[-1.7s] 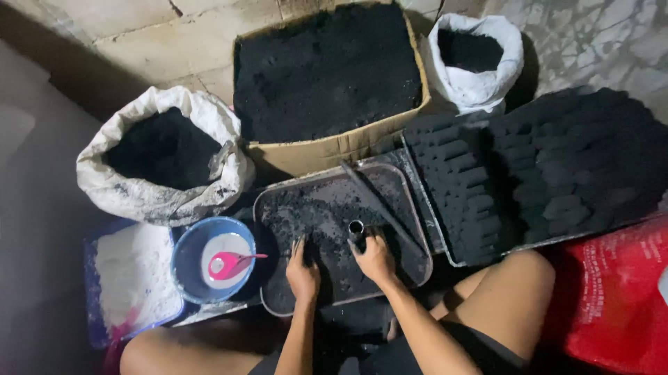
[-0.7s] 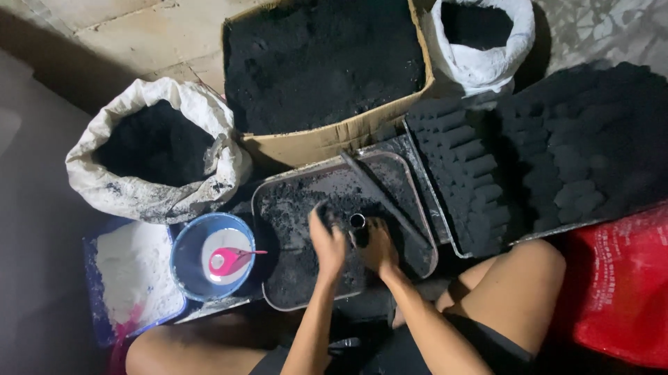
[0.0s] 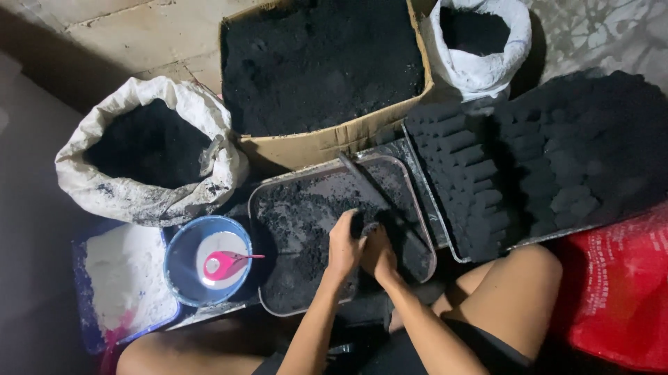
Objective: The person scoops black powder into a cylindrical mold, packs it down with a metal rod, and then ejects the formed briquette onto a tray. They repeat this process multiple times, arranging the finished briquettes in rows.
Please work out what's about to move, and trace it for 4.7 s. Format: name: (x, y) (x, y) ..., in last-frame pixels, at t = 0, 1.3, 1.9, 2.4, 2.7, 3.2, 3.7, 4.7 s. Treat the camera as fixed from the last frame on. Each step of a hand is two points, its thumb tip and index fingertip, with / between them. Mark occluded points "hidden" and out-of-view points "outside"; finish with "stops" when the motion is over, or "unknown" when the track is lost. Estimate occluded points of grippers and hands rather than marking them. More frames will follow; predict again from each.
left hand: (364, 236)/(358, 211) (349, 271)/(345, 243) (322, 260)/(313, 242) (332, 268)/(316, 248) (331, 262)/(317, 248) (321, 260)/(318, 249) (324, 258)/(316, 244) (304, 252)/(296, 230)

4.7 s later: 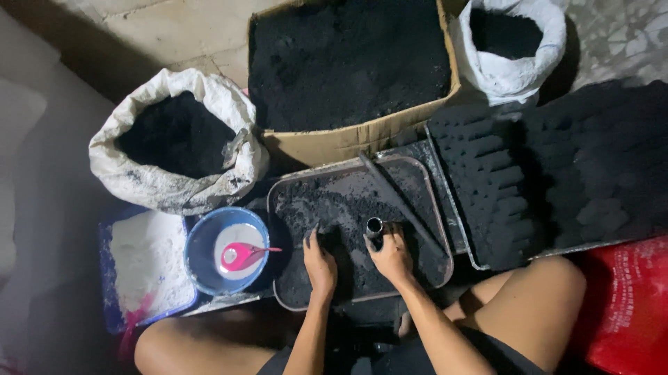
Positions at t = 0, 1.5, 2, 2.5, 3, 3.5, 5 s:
left hand: (320, 248)/(313, 226) (362, 230)/(353, 205) (357, 240)/(361, 223) (341, 257)/(337, 232) (364, 224)/(361, 194) (354, 223)/(357, 206) (377, 241)/(372, 214)

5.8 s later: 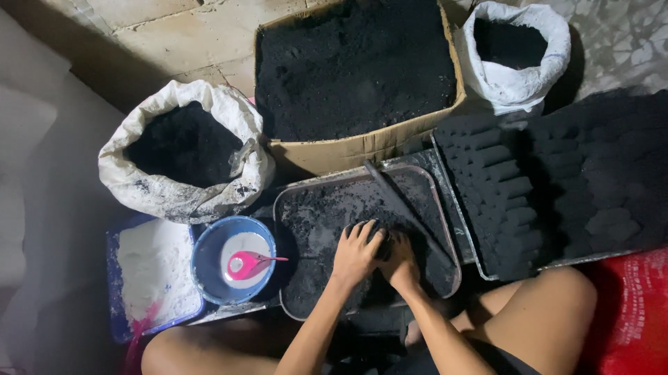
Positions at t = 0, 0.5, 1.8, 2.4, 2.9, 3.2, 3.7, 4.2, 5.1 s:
cylindrical metal tube mold: (383, 243) (384, 238) (381, 237) (381, 240) (379, 238) (377, 230) (384, 233) (376, 239) (376, 236)
dark metal rod: (408, 214) (408, 214) (408, 214) (408, 214) (408, 214) (402, 202) (403, 203) (419, 221) (445, 267)
left hand: (383, 261)/(382, 234) (382, 254)/(380, 239) (373, 227)/(378, 219) (361, 262)/(364, 245) (337, 236)/(342, 228) (372, 222)/(379, 217) (392, 242)/(385, 220) (384, 252)/(378, 222) (354, 228)/(355, 213)
right hand: (369, 255)/(384, 232) (372, 254)/(382, 235) (372, 246)/(386, 235) (369, 246)/(383, 233) (414, 238)/(427, 219) (415, 232)/(434, 224) (422, 247)/(430, 230) (425, 257)/(420, 250) (478, 260)/(451, 268)

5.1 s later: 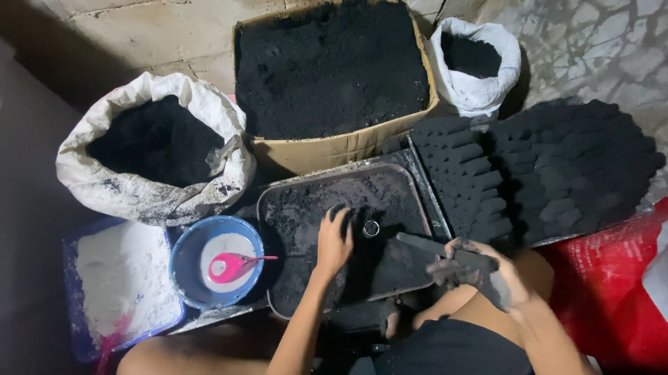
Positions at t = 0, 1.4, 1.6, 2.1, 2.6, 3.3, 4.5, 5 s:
dark metal rod: (444, 253) (396, 194) (395, 188) (387, 169) (392, 172) (385, 151) (406, 185) (397, 186)
left hand: (349, 223)/(350, 209) (371, 246)/(368, 221) (371, 244)/(369, 220) stops
right hand: (473, 245)/(448, 254) (394, 192)/(389, 201) (391, 190)/(393, 180) (427, 175)/(408, 198) (419, 161)/(409, 195) (414, 167)/(414, 194) (431, 161)/(416, 199) (405, 170)/(406, 206)

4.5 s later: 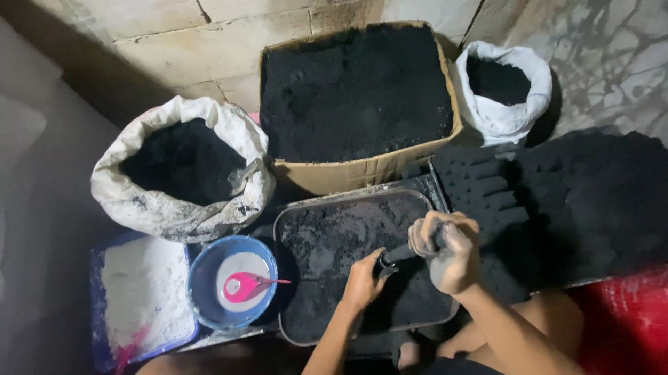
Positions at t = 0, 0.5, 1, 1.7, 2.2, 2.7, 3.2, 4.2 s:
dark metal rod: (415, 248) (408, 248) (406, 244) (412, 246) (407, 236) (413, 250) (460, 243) (466, 291)
left hand: (387, 274)/(385, 250) (386, 276)/(386, 252) (386, 274)/(384, 247) (387, 276)/(387, 251) (389, 273)/(386, 250) (387, 275)/(387, 252) (389, 275)/(388, 252) (354, 282)/(348, 259)
right hand: (443, 220)/(427, 254) (417, 224)/(417, 258) (420, 225)/(410, 251) (424, 221)/(423, 247) (423, 204)/(418, 237) (439, 217)/(423, 251) (505, 214)/(487, 249) (511, 333)/(503, 339)

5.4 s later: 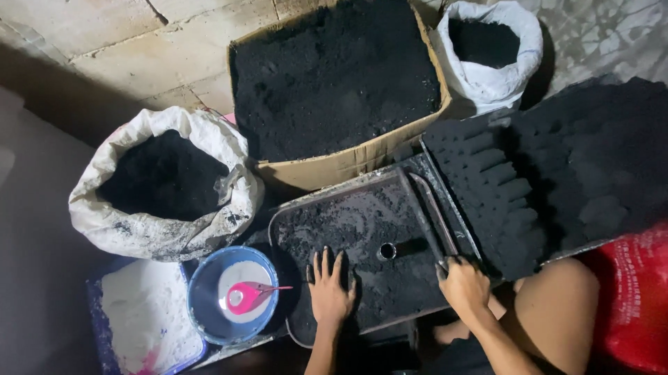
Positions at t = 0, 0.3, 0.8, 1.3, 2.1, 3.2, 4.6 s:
cylindrical metal tube mold: (387, 252) (387, 252) (388, 254) (402, 249) (365, 267) (368, 268) (354, 266)
dark metal rod: (426, 223) (425, 220) (425, 220) (425, 220) (425, 220) (422, 219) (404, 213)
left hand: (354, 279)/(342, 253) (355, 276)/(343, 252) (389, 281)/(350, 242) (368, 278)/(373, 262) (375, 285)/(351, 255) (381, 278)/(369, 265) (351, 287)/(336, 258)
right hand: (440, 268)/(449, 270) (401, 275)/(414, 247) (381, 261)/(390, 246) (391, 256)/(405, 243) (373, 282)/(373, 253) (434, 252)/(436, 231) (363, 268)/(358, 256)

